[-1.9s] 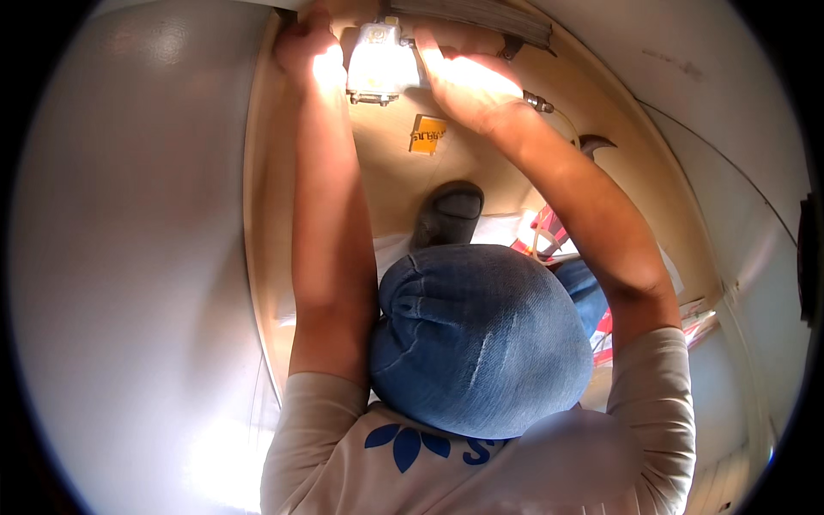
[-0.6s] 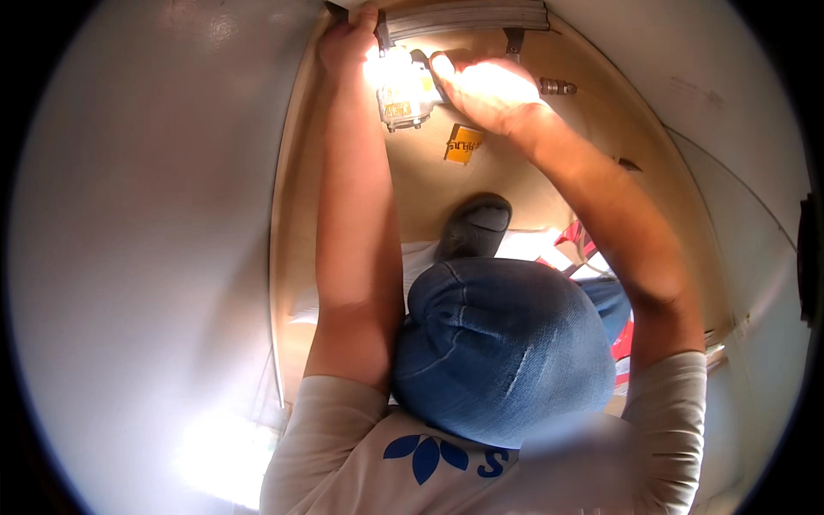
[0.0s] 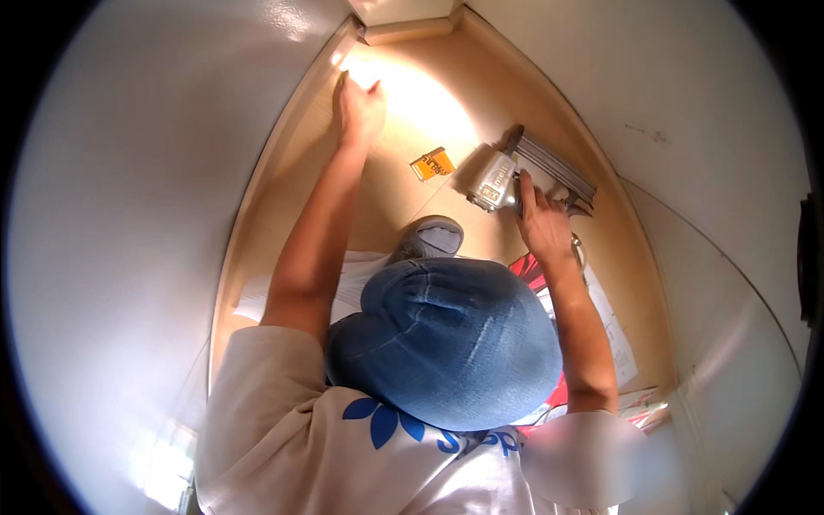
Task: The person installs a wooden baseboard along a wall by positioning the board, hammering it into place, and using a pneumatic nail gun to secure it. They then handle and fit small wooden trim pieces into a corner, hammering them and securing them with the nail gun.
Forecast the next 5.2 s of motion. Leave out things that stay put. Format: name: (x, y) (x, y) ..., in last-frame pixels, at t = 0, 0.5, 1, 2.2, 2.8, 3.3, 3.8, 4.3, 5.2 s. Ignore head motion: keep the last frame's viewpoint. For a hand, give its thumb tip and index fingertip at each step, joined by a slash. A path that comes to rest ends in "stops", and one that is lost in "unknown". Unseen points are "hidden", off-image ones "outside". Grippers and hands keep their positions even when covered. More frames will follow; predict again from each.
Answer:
small wooden trim piece with yellow label: (433, 164) (432, 162) (436, 217) (441, 257) (529, 372) (524, 373) (443, 339) (460, 333) (525, 355)
long wooden baseboard: (245, 219) (245, 219) (245, 219) (245, 219) (245, 278) (261, 280) (268, 340) (274, 360) (241, 330)
left hand: (384, 79)/(368, 70) (428, 172)/(422, 155) (428, 228)/(429, 218) (261, 361)/(251, 349) (242, 290)/(234, 280) (253, 294)/(251, 288) (264, 350)/(258, 349) (269, 378)/(262, 375) (240, 346)/(239, 335)
right hand: (529, 208)/(527, 172) (508, 197)/(519, 168) (442, 230)/(438, 215) (440, 268)/(444, 260) (525, 382)/(533, 373) (509, 388)/(522, 373) (441, 357)/(448, 339) (456, 352)/(463, 332) (519, 371)/(528, 352)

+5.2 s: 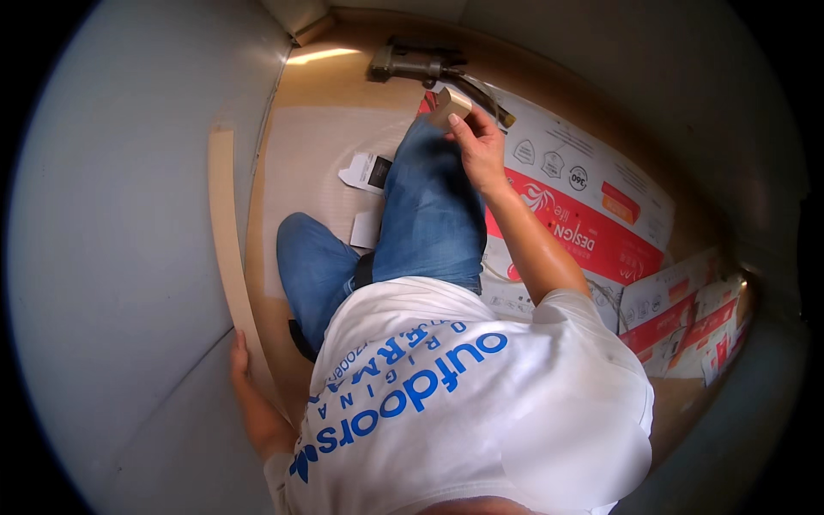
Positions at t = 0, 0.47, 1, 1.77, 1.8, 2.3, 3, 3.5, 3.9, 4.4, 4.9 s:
small wooden trim piece with yellow label: (451, 108) (428, 94) (377, 103) (345, 77) (337, 73) (287, 51) (280, 47) (282, 45) (282, 43) (281, 43) (275, 42)
long wooden baseboard: (242, 322) (266, 255) (266, 255) hidden hidden hidden hidden hidden hidden hidden hidden
left hand: (238, 329)/(242, 331) (178, 196)/(175, 192) (288, 100)/(287, 84) (306, 72)/(304, 68) (313, 71)/(311, 66) (294, 54)/(280, 48) (285, 52)/(276, 50) (288, 50)/(281, 50) (287, 49)/(279, 48) (287, 48)/(281, 48) (276, 45)/(269, 50)
right hand: (452, 117)/(450, 103) (427, 103)/(429, 91) (376, 109)/(381, 102) (340, 87)/(350, 86) (332, 81)/(343, 80) (358, 124)/(361, 113) (365, 136)/(365, 127) stops

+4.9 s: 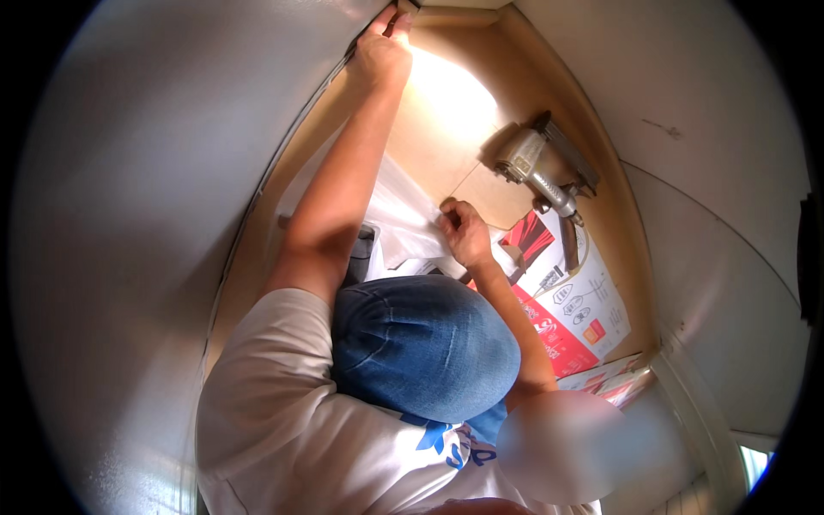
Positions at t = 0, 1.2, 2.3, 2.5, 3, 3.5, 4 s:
claw hammer: (569, 237) (559, 222) (414, 91) (408, 78) (403, 71) (408, 81) (442, 199)
small wooden trim piece with yellow label: (406, 9) (409, 19) (421, 19) (417, 10) (415, 14) hidden hidden
left hand: (406, 18)/(384, 12) (395, 46)/(393, 16) (413, 16)/(424, 26) (406, 14)/(416, 22) (411, 28)/(416, 20) (415, 38)/(433, 7) (402, 39)/(413, 18)
right hand: (443, 222)/(446, 212) (561, 230)/(576, 217) (431, 111)/(424, 97) (415, 91)/(412, 82) (407, 87)/(412, 80) (412, 99)/(415, 86) (445, 221)/(454, 194)

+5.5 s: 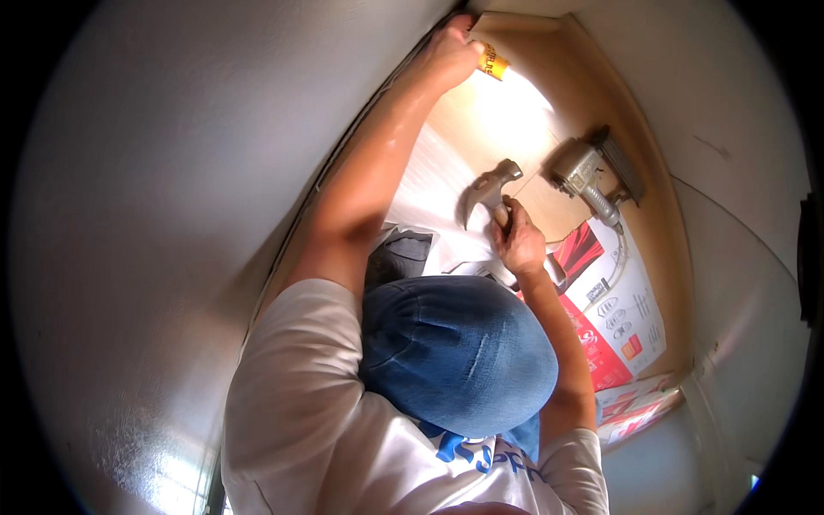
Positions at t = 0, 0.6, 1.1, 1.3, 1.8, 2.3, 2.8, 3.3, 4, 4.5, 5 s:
claw hammer: (497, 207) (499, 210) (499, 210) (500, 210) (499, 209) (500, 210) (499, 211) (500, 210) (499, 210) (499, 210) (535, 69)
small wooden trim piece with yellow label: (491, 62) (499, 81) (504, 80) (466, 45) (469, 31) (471, 16) stops
left hand: (476, 45)/(466, 22) (465, 80)/(473, 66) (492, 86)/(494, 69) (455, 53)/(446, 45) (457, 25)/(464, 11) (469, 37)/(463, 8) (490, 58)/(459, 22) (484, 61)/(460, 26) (503, 66)/(461, 20) (475, 54)/(468, 19) (470, 32)/(462, 12)
right hand: (497, 223)/(509, 199) (496, 226)/(507, 200) (493, 224)/(505, 199) (494, 223)/(506, 198) (496, 224)/(507, 198) (496, 224)/(506, 199) (496, 225)/(507, 199) (496, 225)/(507, 198) (494, 225)/(505, 198) (496, 225)/(508, 202) (523, 90)/(535, 71)

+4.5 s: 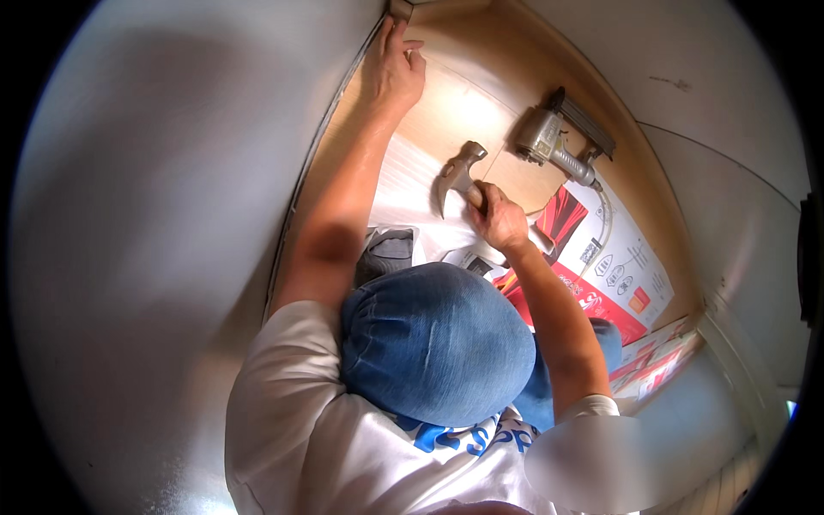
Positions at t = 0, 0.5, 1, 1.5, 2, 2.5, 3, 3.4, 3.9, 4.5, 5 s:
claw hammer: (472, 193) (468, 48) (420, 7) (481, 95) (471, 105) stops
small wooden trim piece with yellow label: (400, 10) (398, 12) (406, 10) (413, 9) (410, 10) hidden hidden hidden (415, 12) (414, 8) (417, 1)
left hand: (415, 48)/(401, 15) (406, 28)/(395, 10) (402, 17)/(388, 7) (404, 34)/(398, 9) (392, 25)/outside (407, 28)/(400, 4) (407, 32)/outside (413, 13)/outside (414, 10)/outside stops
right hand: (474, 209)/(481, 184) (465, 72)/(473, 51) (430, 24)/(448, 20) (481, 116)/(493, 100) (424, 22)/(439, 28) (421, 10)/(439, 28) (424, 16)/(436, 31) (416, 14)/(427, 28) (410, 17)/(417, 30) (413, 20)/(418, 32) outside/(426, 22)

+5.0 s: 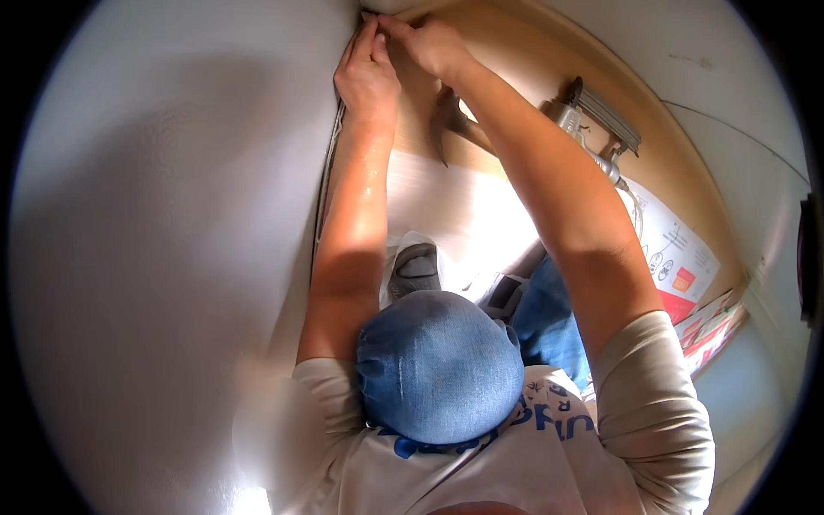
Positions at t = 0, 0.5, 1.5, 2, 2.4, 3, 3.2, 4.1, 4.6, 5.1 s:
small wooden trim piece with yellow label: (377, 19) (374, 20) (379, 26) (416, 248) (404, 306) (423, 348) (435, 352) (444, 338) (444, 315) (439, 318)
long wooden baseboard: hidden hidden (348, 352) (355, 359) (360, 390) (396, 393) (389, 404) (396, 402) (404, 374) (401, 373)
left hand: (378, 35)/(371, 18) (398, 71)/(361, 41) (338, 312)/(335, 303) (369, 270)/(343, 259) (372, 313)/(356, 300) (419, 360)/(420, 331) (416, 371)/(432, 344) (419, 351)/(448, 354) (415, 338)/(446, 336) (398, 341)/(426, 330)
right hand: (379, 16)/(399, 35) (379, 15)/(401, 34) (379, 43)/(393, 22) (419, 252)/(413, 226) (417, 316)/(411, 299) (441, 352)/(425, 353) (445, 353)/(435, 357) (448, 342)/(444, 340) (445, 327)/(444, 310) (441, 327)/(438, 312)

